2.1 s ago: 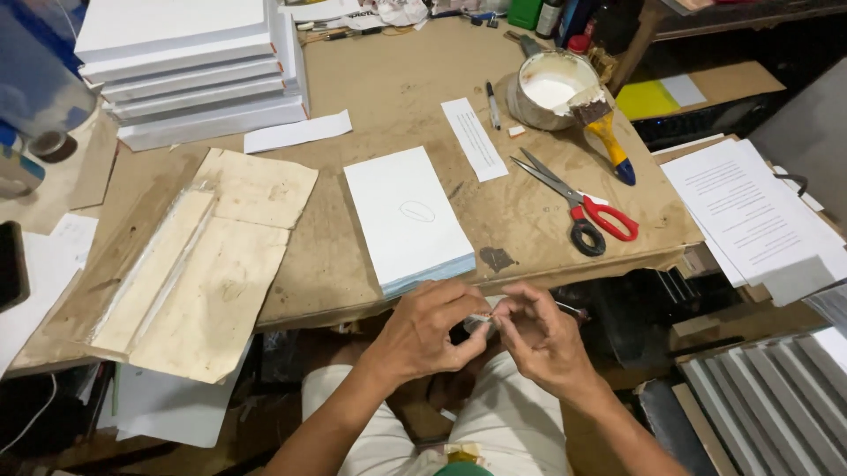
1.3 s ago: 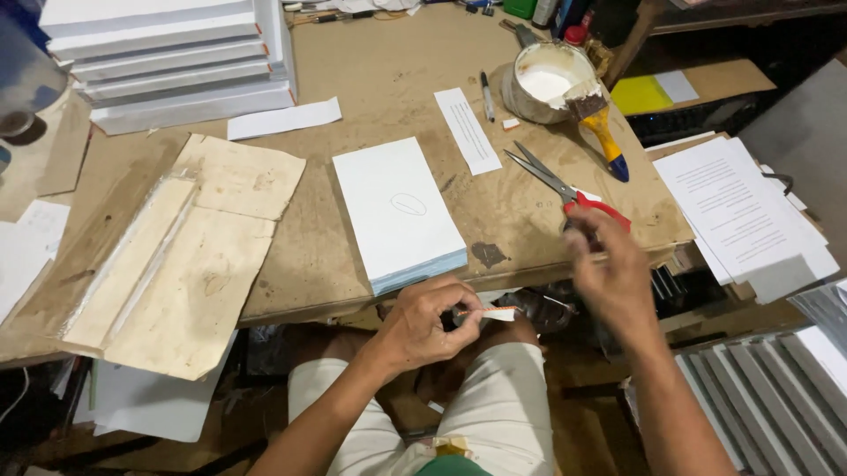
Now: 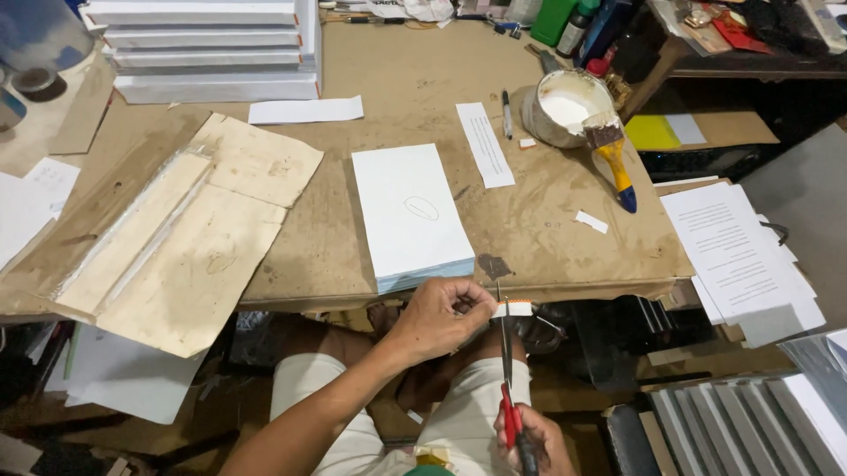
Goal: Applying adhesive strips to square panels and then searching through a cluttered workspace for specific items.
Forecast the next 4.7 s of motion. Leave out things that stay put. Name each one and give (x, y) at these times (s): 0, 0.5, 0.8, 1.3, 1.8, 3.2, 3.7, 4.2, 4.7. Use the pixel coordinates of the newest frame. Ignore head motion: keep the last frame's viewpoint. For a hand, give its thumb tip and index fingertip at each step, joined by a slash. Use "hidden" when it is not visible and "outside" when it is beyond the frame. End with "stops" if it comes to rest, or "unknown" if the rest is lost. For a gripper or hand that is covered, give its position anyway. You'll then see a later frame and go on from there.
red and black scissors: (508, 390) (506, 386) (513, 381) (521, 317) (511, 305) (586, 230) stops
small white strip with orange edge: (511, 309) (510, 314) (519, 305) (531, 243) (509, 230) (486, 275) (484, 287) stops
short white strip piece with orange edge: hidden hidden hidden hidden (524, 231) (541, 213) (488, 302) (486, 293) (485, 291)
left hand: (491, 305)/(496, 314) (494, 309)/(493, 318) (499, 303)/(502, 312) (510, 239)/(514, 251) (499, 230)/(502, 242) (481, 273)/(487, 264) (479, 287)/(490, 278) (486, 308)/(496, 280) (484, 293)/(493, 280)
right hand: (506, 428)/(495, 429) (500, 426)/(499, 423) (508, 420)/(505, 419) (515, 358)/(512, 361) (510, 341)/(500, 348) (541, 234)/(547, 215) (504, 301)/(505, 281) (504, 295)/(511, 276) (500, 302)/(505, 284)

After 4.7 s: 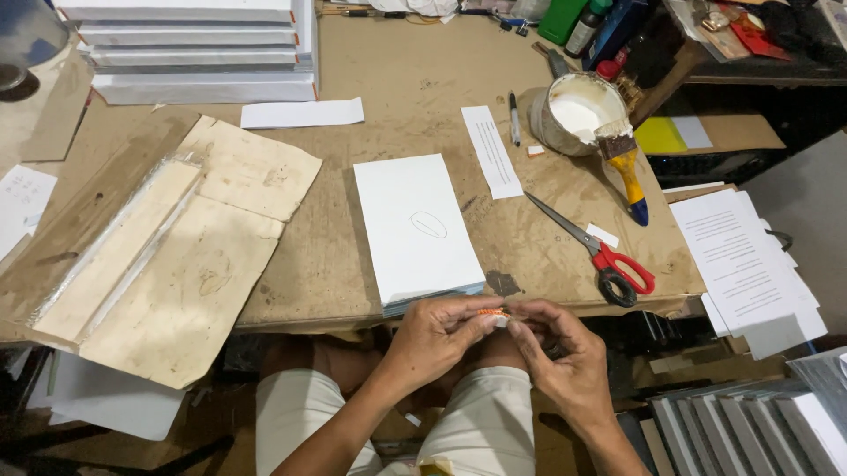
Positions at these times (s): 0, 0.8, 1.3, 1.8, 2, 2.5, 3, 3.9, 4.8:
red and black scissors: (596, 247) (596, 247) (596, 247) (596, 247) (598, 248) (595, 341) (536, 395) stops
small white strip with orange edge: (495, 317) (494, 322) (495, 326) (510, 332) (511, 322) (530, 309) (547, 316) (553, 322) (551, 323)
left hand: (496, 320)/(504, 304) (498, 327)/(505, 308) (504, 336)/(507, 307) (510, 331)/(511, 329) (510, 321)/(512, 326) (530, 305)/(530, 313) (548, 316)/(551, 315) (549, 326)/(551, 318) (550, 323)/(552, 323)
right hand: (512, 328)/(516, 308) (515, 329)/(525, 308) (513, 335)/(522, 311) (537, 325)/(542, 304) (621, 280)/(619, 270) (574, 390)/(577, 369) (524, 436)/(517, 436) (534, 437)/(527, 441) (526, 444)/(528, 445)

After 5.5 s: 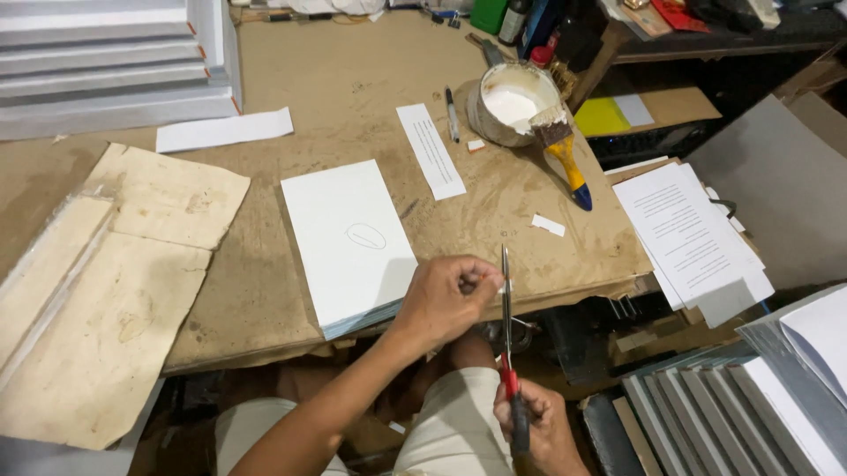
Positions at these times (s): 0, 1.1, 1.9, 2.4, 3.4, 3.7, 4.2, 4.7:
red and black scissors: (508, 364) (497, 324) (547, 251) (534, 237) (451, 165) (451, 165) hidden hidden
small white strip with orange edge: (502, 286) (492, 255) (454, 365) (439, 334) hidden hidden hidden hidden
left hand: (501, 282)/(504, 286) (487, 251)/(495, 263) (456, 369)/(458, 358) (438, 339)/(438, 336) (298, 78)/(300, 85) (296, 83)/(298, 93) (295, 83)/(296, 80) (294, 84)/(294, 83)
right hand: (495, 404)/(504, 417) (482, 351)/(491, 382) (576, 277)/(578, 271) (559, 264)/(552, 253) (399, 87)/(396, 84) outside outside outside

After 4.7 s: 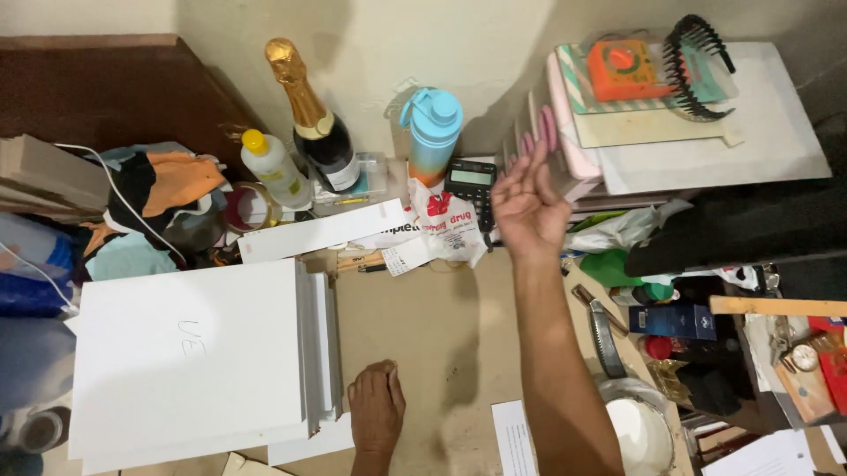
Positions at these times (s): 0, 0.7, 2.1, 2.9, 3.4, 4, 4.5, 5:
plastic drawer with pink handle: (528, 145) (523, 151) (483, 158) (495, 158) stops
dark wallet: hidden hidden (483, 164) (483, 164) (491, 168) (500, 163) (493, 155) (508, 134)
right hand: (532, 169)/(533, 145) (515, 149)/(523, 128) (472, 175)/(461, 151) (486, 168)/(479, 157) (489, 181)/(474, 126) (519, 160)/(511, 140) (522, 160)/(497, 127) (455, 192)/(458, 170)

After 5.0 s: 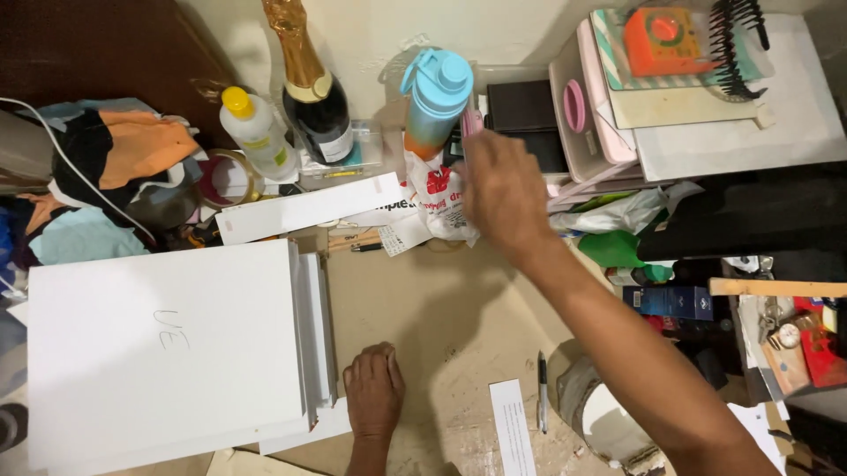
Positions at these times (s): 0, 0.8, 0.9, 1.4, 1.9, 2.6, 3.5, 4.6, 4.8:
plastic drawer with pink handle: (510, 132) (516, 121) (516, 119) (518, 120) (549, 131) stops
plastic drawer with pink handle: hidden hidden hidden hidden (527, 149) (525, 137) (495, 140) (527, 151) (527, 151)
right hand: (462, 171)/(468, 146) (503, 158)/(495, 135) (497, 165)/(488, 147) (509, 168)/(493, 150) (490, 213)/(487, 199) (494, 168)/(498, 167) (474, 167)/(493, 141) (465, 269)/(456, 259) (471, 278)/(476, 254)

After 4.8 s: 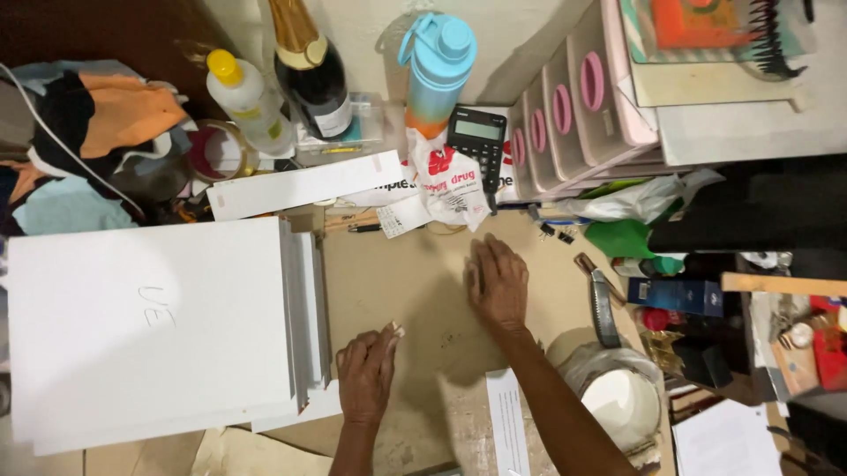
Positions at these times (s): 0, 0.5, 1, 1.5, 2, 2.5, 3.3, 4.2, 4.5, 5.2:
plastic drawer with pink handle: (537, 131) (537, 131) (537, 131) (537, 131) (537, 131) (537, 131) (505, 120) (516, 116) stops
long flat white box: (306, 185) (306, 185) (294, 194) (282, 199) (300, 194) (309, 197) stops
red and blue correction tape pack: (497, 115) (497, 115) (497, 115) (497, 115) (497, 115) (497, 115) (497, 115) (501, 110) (504, 82) (466, 267)
left hand: (392, 341)/(389, 326) (367, 317)/(370, 303) (352, 210)/(345, 169) (346, 219)/(343, 189) (358, 195)/(362, 164) (502, 162)/(504, 144) (467, 133)/(469, 110) (495, 141)/(531, 112) (542, 108)/(536, 82) (468, 291)/(469, 265)

